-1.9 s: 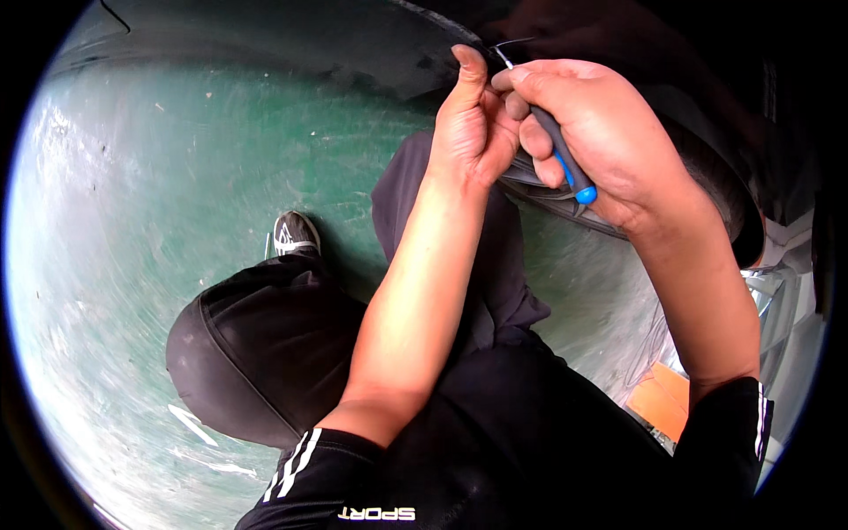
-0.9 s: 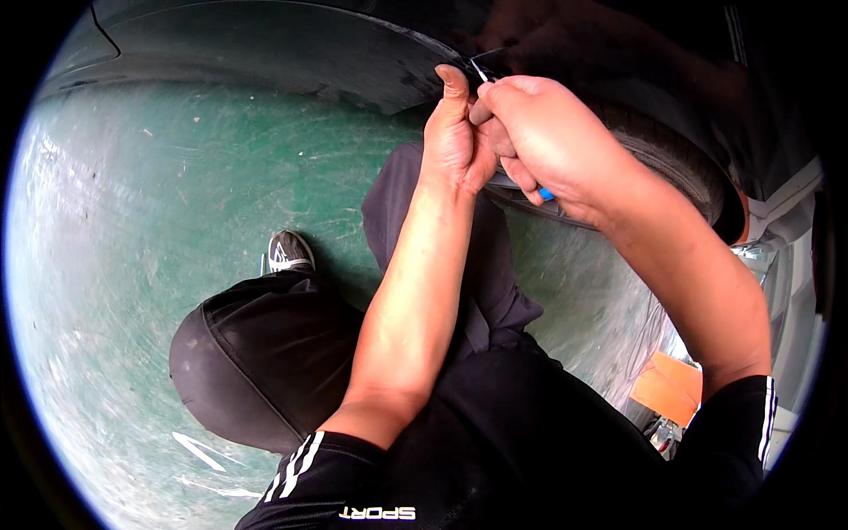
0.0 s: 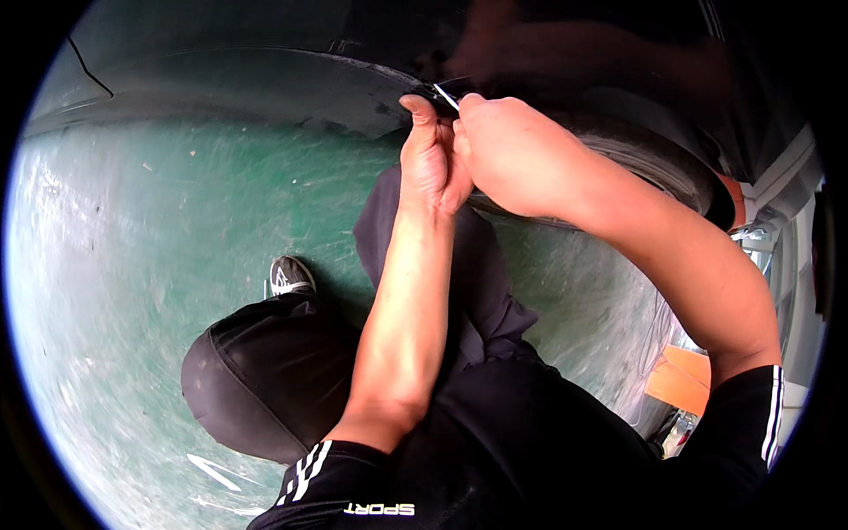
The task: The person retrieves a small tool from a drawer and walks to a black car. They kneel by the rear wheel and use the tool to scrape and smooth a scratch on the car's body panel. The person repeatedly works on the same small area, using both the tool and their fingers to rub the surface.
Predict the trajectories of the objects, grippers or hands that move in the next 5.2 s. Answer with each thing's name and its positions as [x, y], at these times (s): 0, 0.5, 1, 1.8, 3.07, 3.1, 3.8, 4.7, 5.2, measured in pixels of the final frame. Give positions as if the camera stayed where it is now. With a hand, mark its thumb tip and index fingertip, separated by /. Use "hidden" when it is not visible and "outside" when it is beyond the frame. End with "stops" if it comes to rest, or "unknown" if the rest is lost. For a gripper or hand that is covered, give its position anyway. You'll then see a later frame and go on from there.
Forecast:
hook pick with blue and black handle: [457, 106] [457, 105] [473, 180] [478, 132] [475, 126] [475, 126] [468, 131] [483, 121] [477, 114]
left hand: [404, 100]/[457, 93] [397, 100]/[454, 96] [392, 98]/[458, 102] [388, 100]/[443, 87] [407, 109]/[438, 85] [406, 109]/[439, 85] [409, 104]/[441, 112] [411, 95]/[452, 80] [399, 86]/[441, 68]
right hand: [462, 137]/[481, 135] [453, 131]/[474, 130] [459, 127]/[440, 153] [483, 139]/[482, 142] [485, 142]/[489, 140] [484, 143]/[490, 141] [499, 156]/[496, 143] [488, 134]/[489, 135] [470, 115]/[470, 126]

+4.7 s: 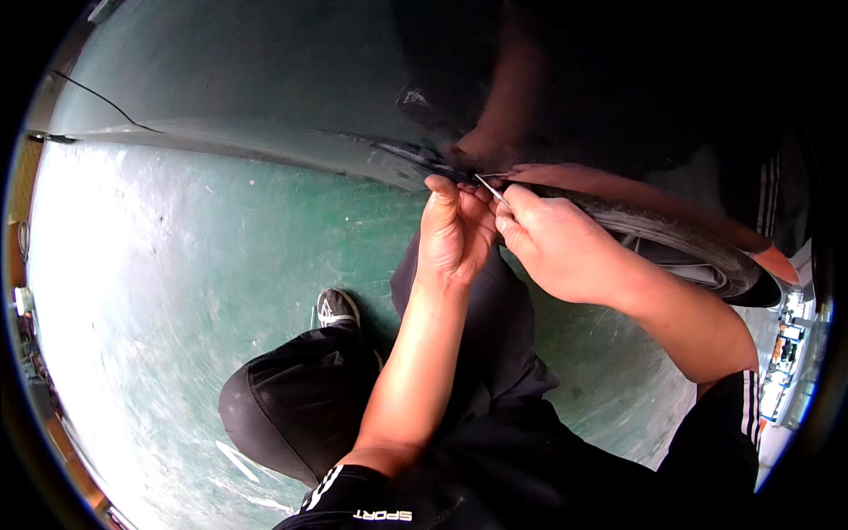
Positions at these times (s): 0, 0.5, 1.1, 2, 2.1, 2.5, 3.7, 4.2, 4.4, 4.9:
hook pick with blue and black handle: [502, 200] [497, 192] [501, 200] [483, 193] [486, 188] [491, 174] [489, 182] [484, 254] [444, 242] [339, 212]
left hand: [426, 176]/[475, 151] [414, 167]/[466, 136] [408, 178]/[457, 147] [406, 179]/[460, 148] [410, 172]/[460, 144] [412, 160]/[466, 135] [405, 170]/[457, 157] [379, 167]/[403, 201] [384, 203]/[418, 220] [383, 202]/[398, 199]
right hand: [503, 218]/[510, 213] [487, 195]/[490, 203] [496, 196]/[502, 214] [502, 222]/[503, 218] [497, 214]/[497, 214] [496, 194]/[495, 201] [497, 211]/[497, 212] [491, 274]/[485, 269] [356, 277]/[375, 268] [349, 216]/[375, 208]

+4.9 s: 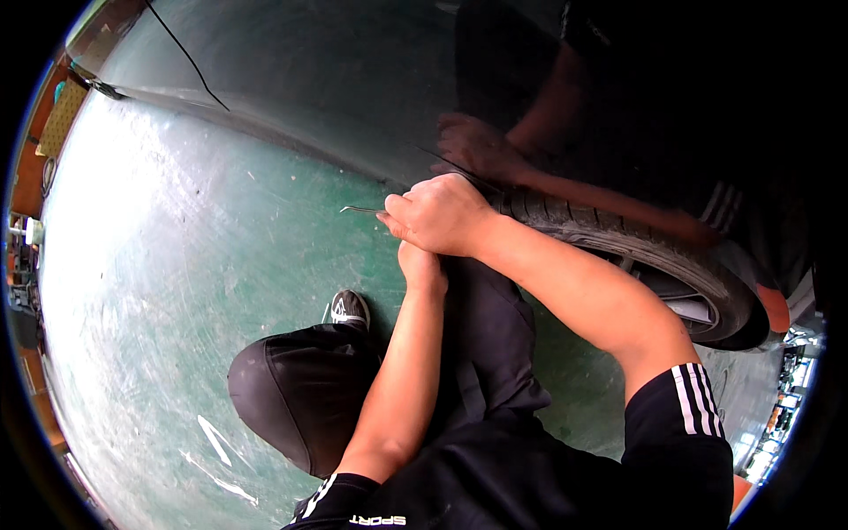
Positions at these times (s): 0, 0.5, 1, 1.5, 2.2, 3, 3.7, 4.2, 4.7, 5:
hook pick with blue and black handle: [380, 212] [383, 218] [435, 259] [489, 284] [561, 306] hidden hidden hidden hidden [505, 396]
left hand: [417, 215]/[430, 216] [405, 212]/[423, 214] [457, 200]/[449, 214] [472, 188]/[456, 199] [461, 182]/[440, 197] [382, 246]/[382, 262] [418, 238]/[410, 246] [404, 177]/[412, 198] [461, 190]/[418, 202] [435, 184]/[395, 199]
right hand: [388, 217]/[412, 215] [389, 220]/[414, 214] [418, 262]/[439, 258] [460, 289]/[473, 296] [532, 307]/[532, 310] [344, 294]/[365, 286] [365, 292]/[377, 287] [415, 238]/[435, 233] [402, 337]/[415, 323] [401, 254]/[414, 253]

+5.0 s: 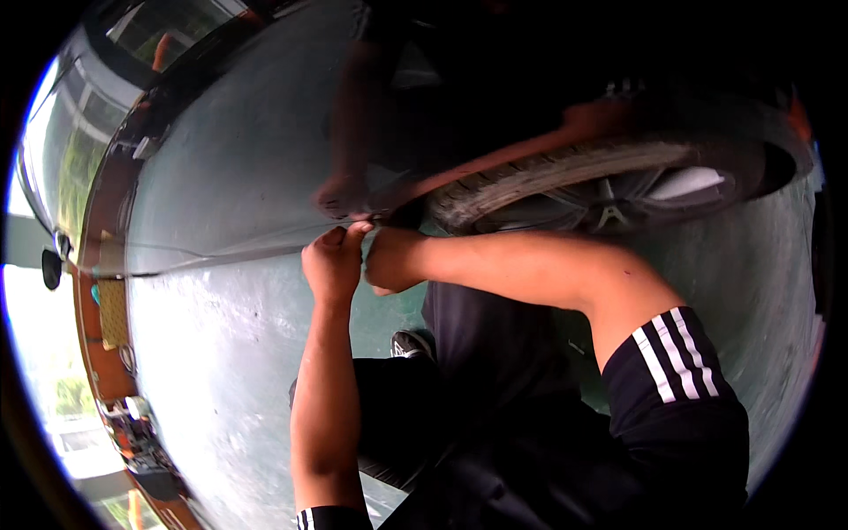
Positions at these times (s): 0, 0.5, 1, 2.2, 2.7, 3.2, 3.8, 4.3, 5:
left hand: [365, 223]/[350, 249] [341, 220]/[341, 255] [341, 223]/[344, 247] [350, 223]/[350, 243] [345, 221]/[351, 236] [338, 221]/[344, 236] [333, 219]/[341, 229] [335, 218]/[340, 231] [340, 218]/[345, 230]
right hand: [385, 283]/[397, 276] [377, 239]/[392, 210] [380, 230]/[389, 205] [377, 232]/[382, 228] [370, 229]/[376, 216] [371, 234]/[383, 217] [372, 225]/[366, 211] [376, 221]/[364, 212] [370, 218]/[371, 208]

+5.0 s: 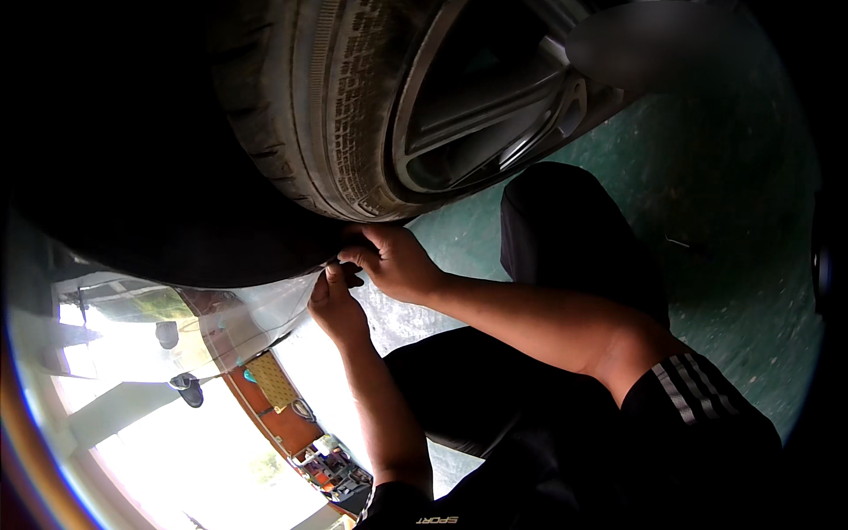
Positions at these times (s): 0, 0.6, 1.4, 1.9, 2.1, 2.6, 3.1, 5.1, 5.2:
left hand: [331, 261]/[349, 261] [328, 262]/[345, 260] [334, 265]/[346, 263] [338, 267]/[344, 261] [344, 268]/[346, 258] [330, 268]/[343, 266] [316, 268]/[338, 270] [361, 299]/[381, 315] [383, 295]/[397, 313]
right hand: [343, 255]/[342, 242] [343, 254]/[343, 241] [348, 263]/[339, 254] [344, 268]/[340, 261] [344, 273]/[338, 262] [353, 252]/[336, 257] [358, 251]/[357, 242] [375, 239]/[373, 220] [389, 223]/[391, 215]

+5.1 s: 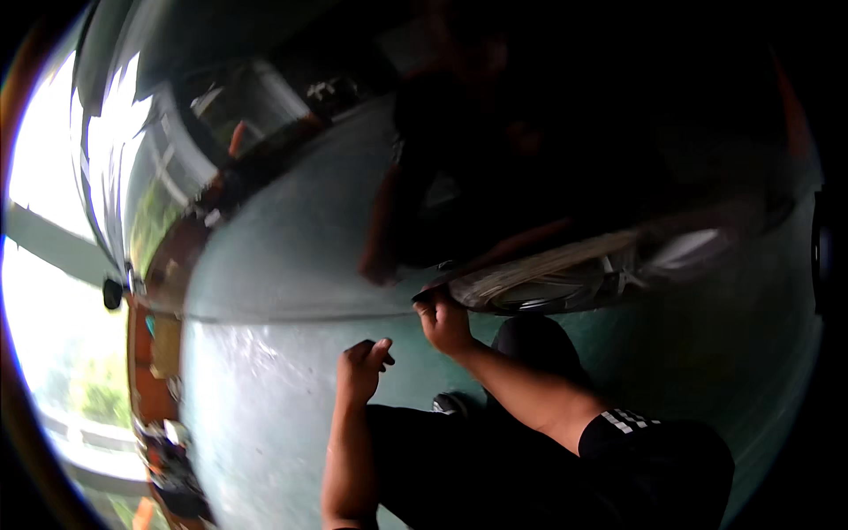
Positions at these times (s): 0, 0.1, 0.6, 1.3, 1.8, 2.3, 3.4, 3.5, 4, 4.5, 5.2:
left hand: [398, 328]/[396, 349] [425, 335]/[413, 354] [442, 280]/[447, 300] [438, 277]/[439, 306] [443, 276]/[448, 304] [415, 279]/[430, 299] [403, 289]/[425, 288] [401, 288]/[423, 283] [415, 290]/[431, 285] [425, 291]/[436, 305] [436, 295]/[438, 316]
right hand: [428, 295]/[434, 281] [444, 291]/[447, 287] [466, 273]/[466, 268] [452, 282]/[458, 277] [456, 279]/[459, 280] [439, 304]/[442, 280] [430, 295]/[434, 283] [429, 296]/[433, 283] [441, 302]/[431, 282] [445, 299]/[435, 286] [461, 286]/[447, 302]

